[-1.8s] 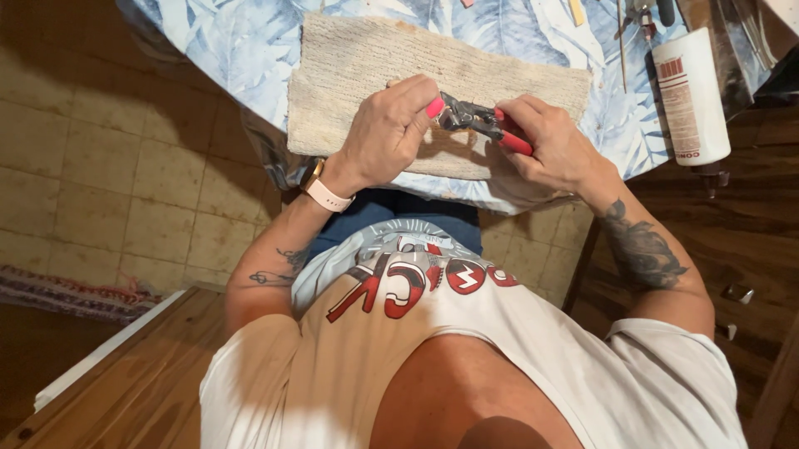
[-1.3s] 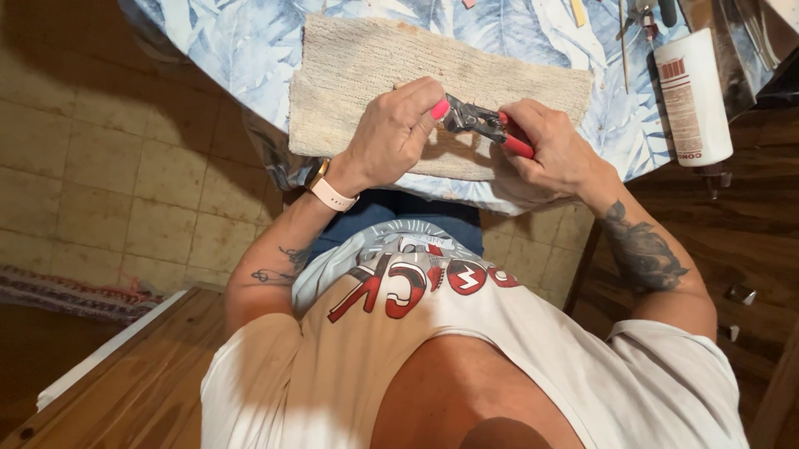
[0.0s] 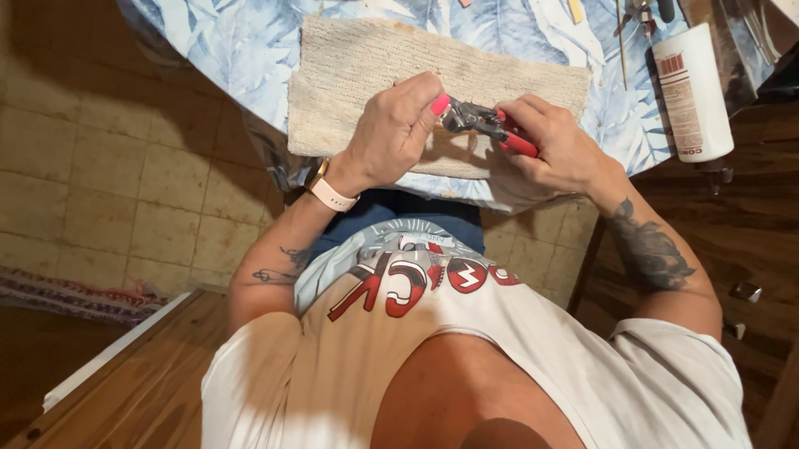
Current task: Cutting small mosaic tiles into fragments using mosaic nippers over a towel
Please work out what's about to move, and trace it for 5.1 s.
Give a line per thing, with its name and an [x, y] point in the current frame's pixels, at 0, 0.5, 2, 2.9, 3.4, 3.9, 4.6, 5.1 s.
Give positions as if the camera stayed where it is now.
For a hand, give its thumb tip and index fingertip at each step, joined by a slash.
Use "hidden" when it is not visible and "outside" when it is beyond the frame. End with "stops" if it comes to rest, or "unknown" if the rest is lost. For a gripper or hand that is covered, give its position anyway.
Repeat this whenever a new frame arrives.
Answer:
left hand: [441, 101]/[431, 118] [440, 101]/[428, 120] [442, 100]/[430, 121] [454, 110]/[432, 113] [453, 102]/[442, 121] [457, 103]/[441, 126] stops
right hand: [516, 155]/[496, 112] [514, 151]/[499, 115] [516, 153]/[502, 107] [517, 159]/[500, 116] [516, 158]/[500, 120] [521, 158]/[502, 120] [519, 161]/[503, 119] [519, 159]/[505, 129]

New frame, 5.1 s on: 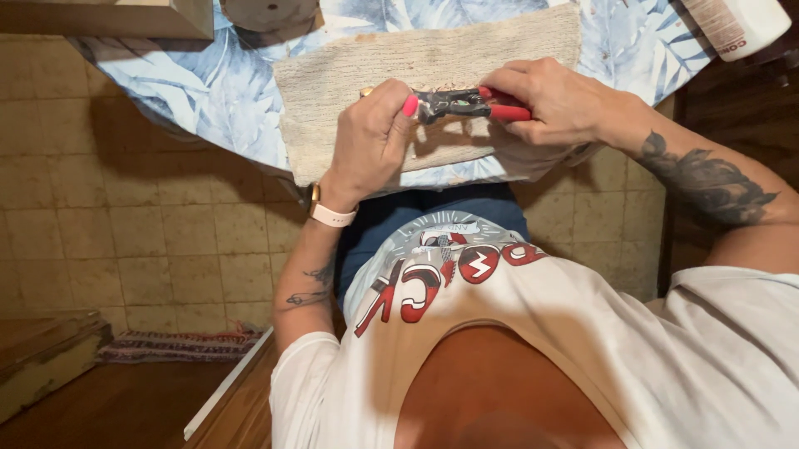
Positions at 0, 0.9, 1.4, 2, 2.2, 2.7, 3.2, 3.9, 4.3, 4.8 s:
right hand: [511, 124]/[489, 98] [512, 125]/[492, 94] [508, 123]/[490, 90] [512, 123]/[508, 104] [508, 125]/[492, 93] [504, 127]/[485, 87] [513, 125]/[497, 98] [512, 121]/[509, 107] [508, 124]/[487, 88] [507, 126]/[489, 93]

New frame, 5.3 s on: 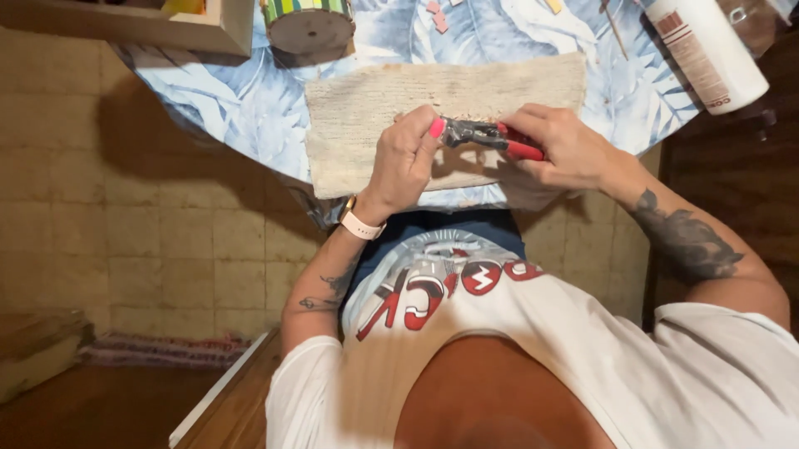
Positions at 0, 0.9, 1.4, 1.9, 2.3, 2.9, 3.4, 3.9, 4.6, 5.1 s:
red-handled mosaic nippers: [487, 135] [480, 127] [480, 129] [480, 135] [480, 133] [481, 134] [481, 134] [482, 134] [534, 88] [520, 86]
small pink petal tile: [444, 126] [439, 104] [444, 107] [445, 112] [445, 116] [443, 121] [442, 118] [443, 117] hidden hidden
left hand: [435, 125]/[438, 145] [430, 99]/[430, 120] [440, 99]/[428, 122] [440, 104]/[428, 127] [440, 107]/[428, 130] [438, 112]/[432, 134] [437, 110]/[427, 133] [439, 110]/[426, 132] [431, 101]/[419, 129] [398, 70]/[393, 94]
right hand: [517, 166]/[501, 133] [516, 154]/[500, 121] [518, 152]/[506, 128] [518, 161]/[502, 124] [520, 161]/[502, 122] [521, 160]/[506, 129] [521, 160]/[506, 129] [521, 159]/[507, 132] [527, 120]/[567, 68] [501, 79]/[504, 52]

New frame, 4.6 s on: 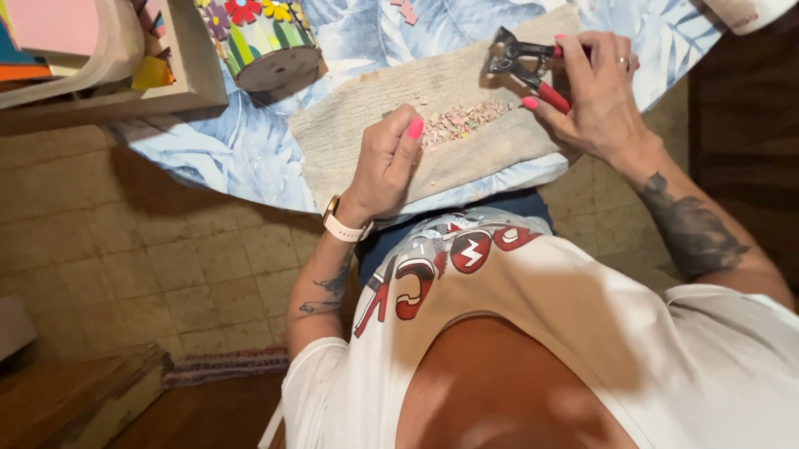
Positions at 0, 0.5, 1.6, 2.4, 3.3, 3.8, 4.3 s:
left hand: [417, 125]/[412, 151] [376, 102]/[378, 122] [326, 95]/[339, 105] [236, 13]/outside [250, 13]/outside stops
right hand: [525, 102]/[560, 36] [488, 72]/[485, 42] [335, 52]/[330, 53] outside outside outside outside

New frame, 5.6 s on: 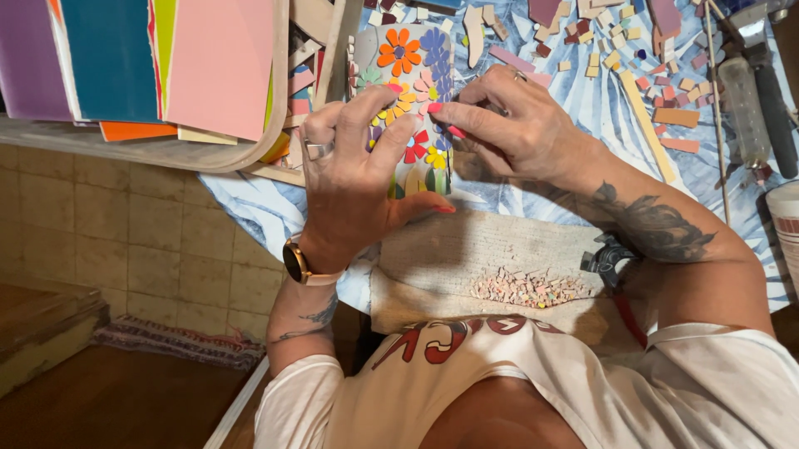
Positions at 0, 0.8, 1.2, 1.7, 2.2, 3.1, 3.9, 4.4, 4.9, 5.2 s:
red-handled mosaic nippers: [612, 264] [612, 264] [612, 264] [612, 264] [612, 264] [612, 264] [626, 261] [619, 249] outside [683, 274]
left hand: [455, 215]/[409, 120] [453, 213]/[409, 117] [454, 214]/[408, 118] [472, 284]/[417, 167] [578, 405]/[644, 423] [627, 372]/[704, 424] [618, 250]/[595, 201] [552, 147]/[570, 126] [616, 271]/[592, 276] [566, 362]/[541, 351]
right hand: [457, 122]/[438, 106] [457, 123]/[436, 108] [458, 126]/[437, 107] [475, 180]/[460, 152] [495, 409]/[477, 368] [527, 359]/[529, 347] [639, 324]/[643, 339] [627, 301]/[646, 312] outside [734, 361]/[728, 359]

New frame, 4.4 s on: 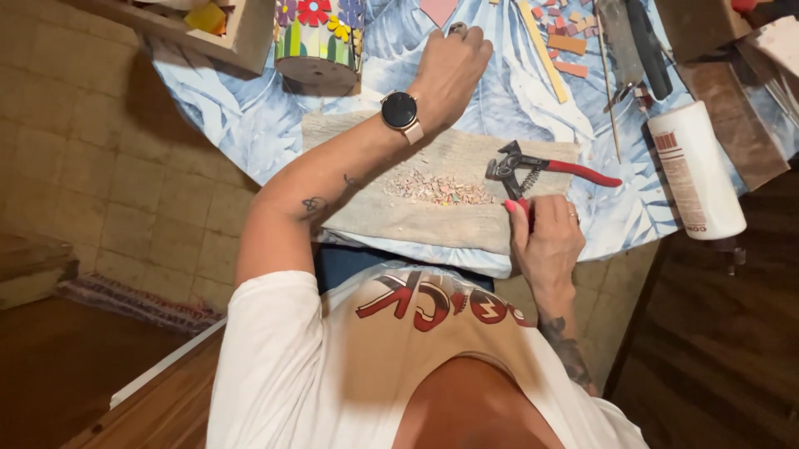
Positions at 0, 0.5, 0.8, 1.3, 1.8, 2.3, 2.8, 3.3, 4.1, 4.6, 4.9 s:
red-handled mosaic nippers: [522, 172] [696, 189] [557, 173] [507, 186] [468, 202] [466, 204] [465, 205] [468, 206] stops
small pale pink tile piece: hidden hidden [400, 159] [403, 170] [412, 176] [415, 183] [420, 189] [425, 189] [421, 193] [423, 196] [420, 201]
left hand: [464, 76]/[476, 55] [465, 119]/[453, 133] [403, 168]/[396, 179] [404, 177]/[390, 187] [405, 177]/[394, 183] [407, 178]/[396, 185] [415, 186]/[411, 198] [416, 184]/[418, 203] [411, 190]/[407, 205] [414, 194]/[404, 206] [409, 202]/[399, 212]
right hand: [513, 201]/[531, 214] [688, 260]/[691, 265] [573, 217]/[580, 230] [517, 220]/[512, 206] [491, 241]/[492, 211] [485, 243]/[484, 203] [483, 243]/[487, 208] [485, 246]/[490, 216] [489, 247]/[491, 219] [493, 249]/[491, 215] [493, 248]/[487, 207]

